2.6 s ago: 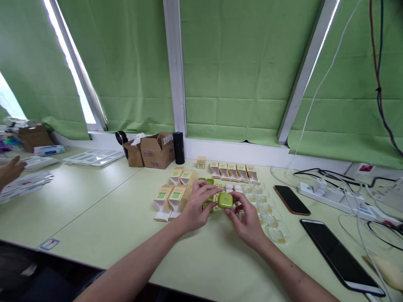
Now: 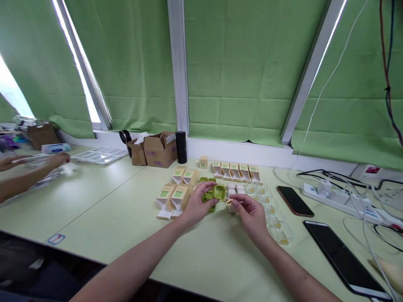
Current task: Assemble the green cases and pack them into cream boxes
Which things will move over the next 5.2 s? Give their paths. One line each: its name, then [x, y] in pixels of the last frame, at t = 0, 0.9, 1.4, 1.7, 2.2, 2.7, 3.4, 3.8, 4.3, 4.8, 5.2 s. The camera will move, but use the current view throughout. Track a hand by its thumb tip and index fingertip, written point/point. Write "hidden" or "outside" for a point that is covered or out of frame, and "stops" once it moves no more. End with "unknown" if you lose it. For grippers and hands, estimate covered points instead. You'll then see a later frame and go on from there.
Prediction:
green square cap: [219, 192] [223, 198] [225, 201] [225, 203] [225, 204] [225, 205] [224, 201] stops
small cream loop insert: [229, 202] [231, 200] [231, 202] [228, 203] hidden hidden [217, 201] stops
left hand: [218, 200]/[216, 186] [221, 206]/[221, 191] [224, 210]/[225, 195] [225, 211]/[226, 196] [227, 214]/[227, 198] [227, 215]/[227, 198] [225, 210]/[223, 194] [219, 200]/[220, 199] [220, 201]/[220, 203] [220, 199]/[219, 204] [218, 197]/[217, 203]
right hand: [233, 200]/[230, 199] [232, 203]/[233, 200] [234, 204]/[229, 201] [235, 204]/[230, 202] [233, 205]/[229, 204] [231, 204]/[227, 207] [232, 210]/[228, 193] [234, 208]/[230, 192] stops

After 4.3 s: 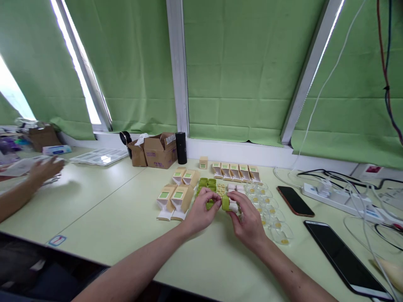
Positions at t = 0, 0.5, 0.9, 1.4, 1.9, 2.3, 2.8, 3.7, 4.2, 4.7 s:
green square cap: [225, 203] [226, 202] [227, 201] [230, 199] [227, 201] [228, 201] [227, 200] [228, 197] [230, 199] [226, 185]
small cream loop insert: [220, 201] [221, 201] [220, 200] [224, 198] [222, 199] [220, 200] [218, 201] [220, 197] [220, 191] [219, 184]
left hand: [220, 201]/[221, 203] [220, 200]/[219, 204] [218, 198]/[217, 203] [215, 198]/[215, 194] [223, 208]/[226, 193] [222, 207]/[226, 193] [224, 206]/[225, 193] [222, 207]/[223, 190] [223, 207]/[228, 190] [226, 193]/[226, 179]
right hand: [232, 209]/[228, 195] [233, 208]/[229, 195] [234, 207]/[230, 194] [236, 206]/[232, 192] [233, 208]/[229, 196] [233, 207]/[225, 200] [233, 208]/[223, 199] [234, 206]/[229, 200] [238, 195]/[236, 204] [246, 193]/[242, 198]

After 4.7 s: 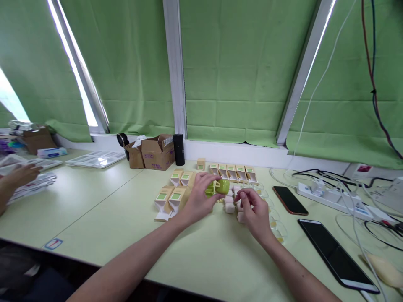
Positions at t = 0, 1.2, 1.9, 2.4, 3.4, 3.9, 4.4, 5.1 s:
green square cap: [222, 186] [213, 187] [215, 188] [215, 188] [222, 195] [224, 198] stops
small cream loop insert: [216, 185] hidden hidden hidden [215, 194] [217, 197] stops
white inner block: [241, 216] [233, 198] stops
left hand: [223, 193]/[222, 180] [210, 189]/[214, 182] [212, 191]/[214, 182] [214, 192]/[215, 181] [224, 203]/[222, 188] [226, 206]/[224, 191] [228, 209]/[223, 194] [226, 206]/[227, 190]
right hand: [242, 193]/[238, 198] [236, 196]/[233, 197] [234, 199]/[233, 193] [229, 204]/[230, 194] [231, 197]/[226, 199] [230, 197]/[227, 202] [231, 196]/[226, 194] [231, 197]/[230, 198]

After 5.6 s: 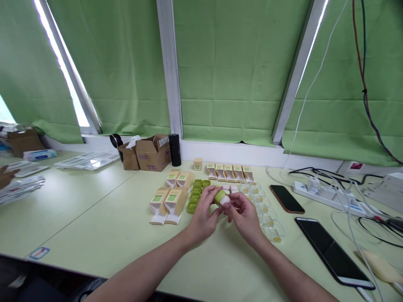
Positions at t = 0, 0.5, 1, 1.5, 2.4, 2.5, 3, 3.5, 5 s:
white inner block: [225, 201] [223, 204] [224, 204] [224, 204] [222, 205] [221, 205] [220, 203] [220, 203] [227, 189]
left hand: [223, 206]/[224, 189] [225, 206]/[228, 191] [223, 203]/[226, 187] [223, 203]/[225, 189] [226, 207]/[225, 188] [227, 208]/[225, 189] [226, 204]/[225, 190] [226, 204]/[224, 189] [210, 192]/[213, 198]
right hand: [224, 203]/[228, 200] [227, 208]/[220, 198] [228, 207]/[221, 199] [227, 208]/[220, 198] [227, 209]/[220, 196] [227, 209]/[220, 196] [226, 208]/[218, 198] [226, 207]/[218, 196] [231, 196]/[229, 191]

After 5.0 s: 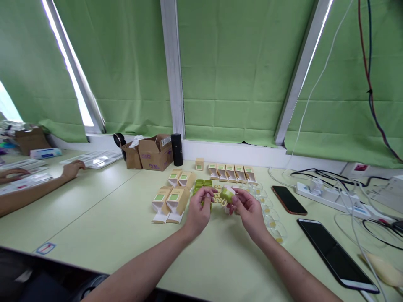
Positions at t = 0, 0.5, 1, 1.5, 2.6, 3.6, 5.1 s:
green square cap: [227, 195] [227, 200] [224, 196] [215, 191] [212, 186] [210, 186] [217, 193]
small cream loop insert: [224, 202] [228, 202] hidden hidden hidden hidden [213, 189]
white inner block: [229, 189] [234, 192] [227, 193] [220, 194] [217, 190] [214, 189] [221, 198]
clear case with yellow dot: [278, 234] [278, 234] [278, 234] hidden [264, 217] [226, 195] [224, 200]
left hand: [212, 192]/[214, 198] [224, 208]/[229, 190] [226, 203]/[223, 189] [217, 189]/[216, 199] [211, 184]/[213, 195] [210, 184]/[211, 192] [221, 193]/[220, 193]
right hand: [232, 195]/[231, 191] [234, 193]/[230, 202] [239, 193]/[231, 204] [246, 187]/[244, 194] [267, 221]/[270, 221] [225, 201]/[231, 188] [224, 200]/[230, 189]

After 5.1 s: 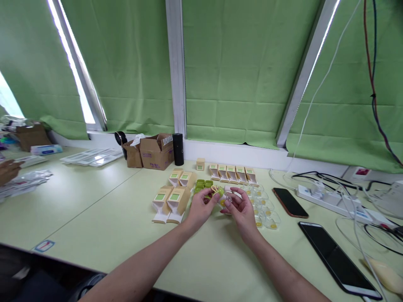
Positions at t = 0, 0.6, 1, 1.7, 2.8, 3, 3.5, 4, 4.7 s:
green square cap: [219, 194] [219, 196] [219, 198] [225, 195] [228, 193] [226, 194] [221, 198] [225, 217] [225, 226]
small cream loop insert: [214, 190] [215, 191] [218, 191] [224, 188] [221, 193] [219, 196] [214, 197] [223, 215] [224, 222]
white inner block: [222, 199] [223, 202] [222, 205] [226, 203] [234, 194] [231, 195] [227, 198] hidden hidden
clear case with yellow dot: [225, 201] [224, 203] [222, 207] [226, 205] [235, 195] [232, 197] [229, 199] [225, 226] [226, 234]
left hand: [222, 194]/[221, 194] [222, 197]/[221, 195] [223, 198]/[220, 193] [224, 203]/[220, 190] [221, 200]/[219, 189] [223, 199]/[218, 187] [228, 206]/[222, 188] [227, 231]/[234, 214] [224, 239]/[232, 222]
right hand: [226, 201]/[231, 190] [221, 205]/[228, 190] [221, 205]/[224, 193] [227, 200]/[230, 189] [239, 193]/[234, 188] [234, 196]/[235, 186] [227, 204]/[235, 186] [247, 192]/[246, 185] [246, 193]/[245, 186]

